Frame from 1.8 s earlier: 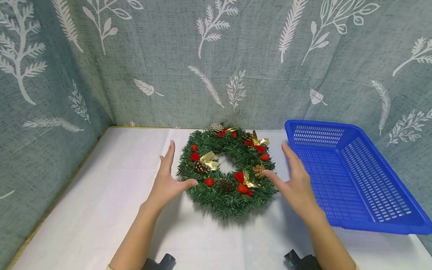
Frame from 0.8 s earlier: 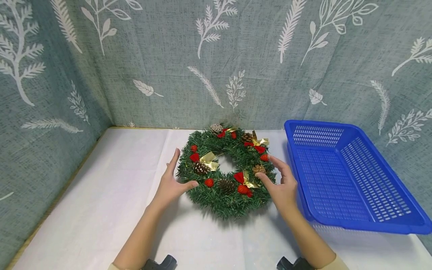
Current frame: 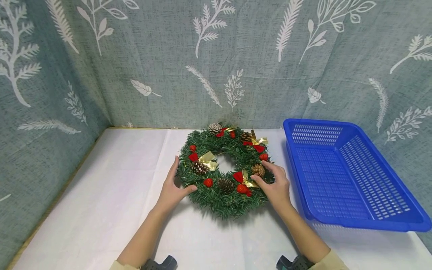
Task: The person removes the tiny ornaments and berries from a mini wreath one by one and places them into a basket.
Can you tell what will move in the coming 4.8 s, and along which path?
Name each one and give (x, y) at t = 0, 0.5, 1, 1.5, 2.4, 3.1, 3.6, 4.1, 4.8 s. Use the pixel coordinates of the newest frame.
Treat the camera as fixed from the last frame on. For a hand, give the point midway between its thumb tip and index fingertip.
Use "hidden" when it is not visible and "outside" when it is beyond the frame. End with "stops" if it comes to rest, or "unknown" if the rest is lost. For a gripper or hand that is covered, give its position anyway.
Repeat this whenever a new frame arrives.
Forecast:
light brown pine cone: (258, 171) (259, 171) (259, 169) (266, 168) (321, 163) (324, 164) (358, 210) stops
right hand: (251, 169) (250, 169) (251, 167) (259, 165) (314, 161) (318, 163) (318, 163) (319, 161) (316, 159)

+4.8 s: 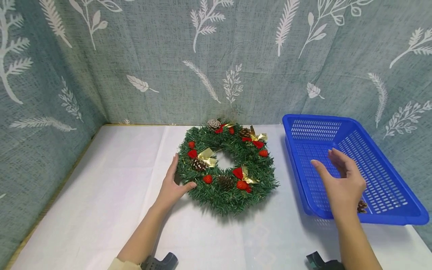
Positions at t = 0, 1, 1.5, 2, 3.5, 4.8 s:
red berry ornament: (242, 184) (242, 184) (242, 184) (242, 184) (241, 185) (269, 178)
right hand: (316, 155) (279, 156) (258, 167) (243, 179) (234, 186) (262, 178)

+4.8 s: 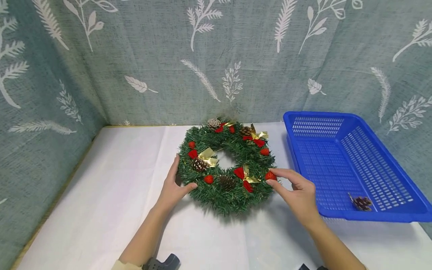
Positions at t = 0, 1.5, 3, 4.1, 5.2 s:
red berry ornament: (271, 177) (320, 173) hidden hidden (337, 169)
right hand: (263, 177) (311, 172) (315, 167) (289, 161) (241, 168)

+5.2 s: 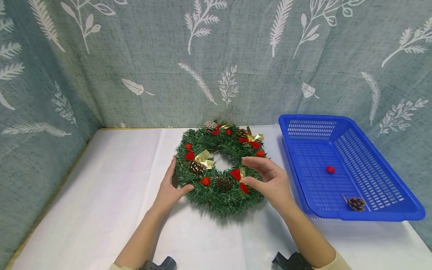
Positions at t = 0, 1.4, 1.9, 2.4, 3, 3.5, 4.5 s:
dark brown pine cone: (223, 184) (225, 185) (227, 182) (235, 180) (268, 183) (302, 172) (318, 174)
right hand: (238, 169) (213, 186) (215, 182) (224, 180) (258, 183) (292, 170) (306, 173)

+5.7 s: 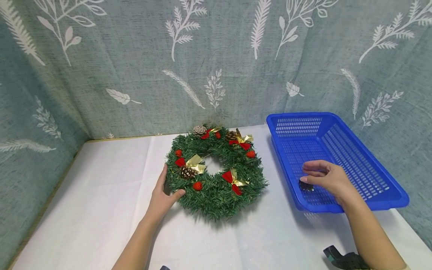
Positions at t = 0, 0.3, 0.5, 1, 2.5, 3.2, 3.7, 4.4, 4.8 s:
right hand: (296, 171) (298, 167) (296, 164) (288, 155) (210, 166) (194, 179) (189, 184) (189, 185) (192, 181)

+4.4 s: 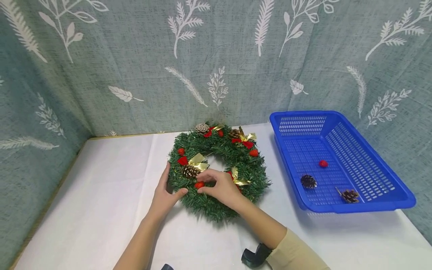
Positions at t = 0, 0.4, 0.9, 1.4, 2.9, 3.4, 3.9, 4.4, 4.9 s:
red berry ornament: (199, 185) (201, 182) (211, 179) (227, 177) (308, 180) (316, 189) (326, 200) stops
right hand: (191, 184) (194, 180) (204, 178) (221, 176) (302, 178) (299, 190) (300, 182) (300, 174) (288, 167)

